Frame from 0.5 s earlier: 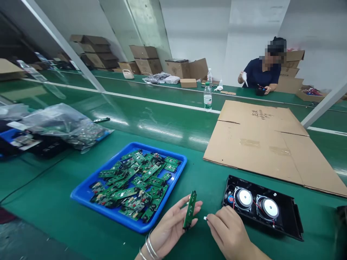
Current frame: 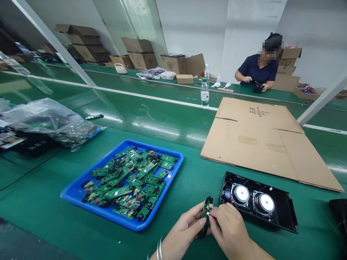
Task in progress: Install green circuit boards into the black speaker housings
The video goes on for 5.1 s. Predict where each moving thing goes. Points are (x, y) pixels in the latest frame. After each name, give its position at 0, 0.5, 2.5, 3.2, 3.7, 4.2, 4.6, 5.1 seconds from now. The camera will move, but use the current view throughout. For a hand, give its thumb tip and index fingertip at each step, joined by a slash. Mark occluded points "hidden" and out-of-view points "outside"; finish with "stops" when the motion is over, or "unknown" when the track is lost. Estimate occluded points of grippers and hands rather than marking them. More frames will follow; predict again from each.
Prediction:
green circuit board: (206, 216) (196, 219) (209, 216) (228, 209) (240, 204) (242, 196) (242, 194) (244, 197)
left hand: (208, 219)/(213, 203) (208, 221)/(210, 218) (212, 218)/(216, 233) unknown
right hand: (213, 216)/(209, 220) (213, 214)/(207, 219) (219, 222)/(215, 211) (260, 216)/(259, 216) (257, 198)/(251, 196) (252, 201)/(248, 205) (252, 204)/(251, 208) (247, 202)/(249, 204)

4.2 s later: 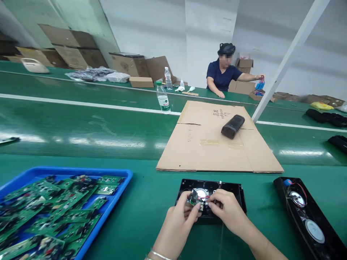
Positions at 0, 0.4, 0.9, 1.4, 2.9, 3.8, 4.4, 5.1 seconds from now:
green circuit board: (196, 201) (197, 200) (197, 202) (196, 204) (200, 203) (202, 207) (197, 199) (327, 174)
black speaker housing: (211, 201) (211, 201) (211, 201) (211, 201) (211, 201) (211, 201) (210, 202) (337, 187)
left hand: (201, 202)/(198, 198) (201, 204)/(199, 198) (201, 205)/(203, 199) (202, 205)/(204, 202) (205, 204)/(201, 208) (203, 207)/(205, 210) (198, 199)/(195, 186) unknown
right hand: (209, 203)/(206, 208) (210, 206)/(208, 210) (205, 205)/(206, 207) (205, 206)/(204, 208) (210, 199)/(206, 204) (210, 202)/(205, 200) (218, 229)/(211, 187) (328, 189)/(346, 180)

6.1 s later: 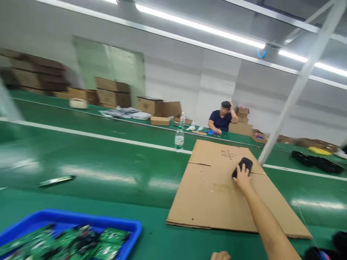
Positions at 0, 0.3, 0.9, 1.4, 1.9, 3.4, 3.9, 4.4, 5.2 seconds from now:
black speaker housing: (242, 169) (242, 168) (246, 201) outside outside hidden hidden outside outside
green circuit board: (57, 181) (57, 181) (57, 181) (57, 181) (57, 181) hidden hidden hidden outside
left hand: (225, 242)/(225, 236) (219, 215)/(221, 218) (222, 242)/(221, 239) (204, 234)/(207, 223) outside unknown
right hand: (234, 177)/(238, 167) (234, 167)/(243, 166) (266, 205)/(254, 205) outside outside unknown

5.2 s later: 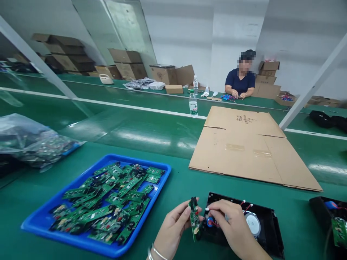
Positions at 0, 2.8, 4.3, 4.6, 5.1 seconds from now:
green circuit board: (195, 218) (232, 220) (239, 219) (240, 212) (242, 209)
left hand: (193, 205)/(199, 200) (224, 228)/(218, 214) (226, 230)/(237, 222) (226, 223)/(226, 214) (230, 219)/(223, 212)
right hand: (211, 208)/(207, 212) (235, 226)/(234, 235) (235, 230)/(228, 229) (238, 220)/(234, 207) (241, 226)/(232, 222)

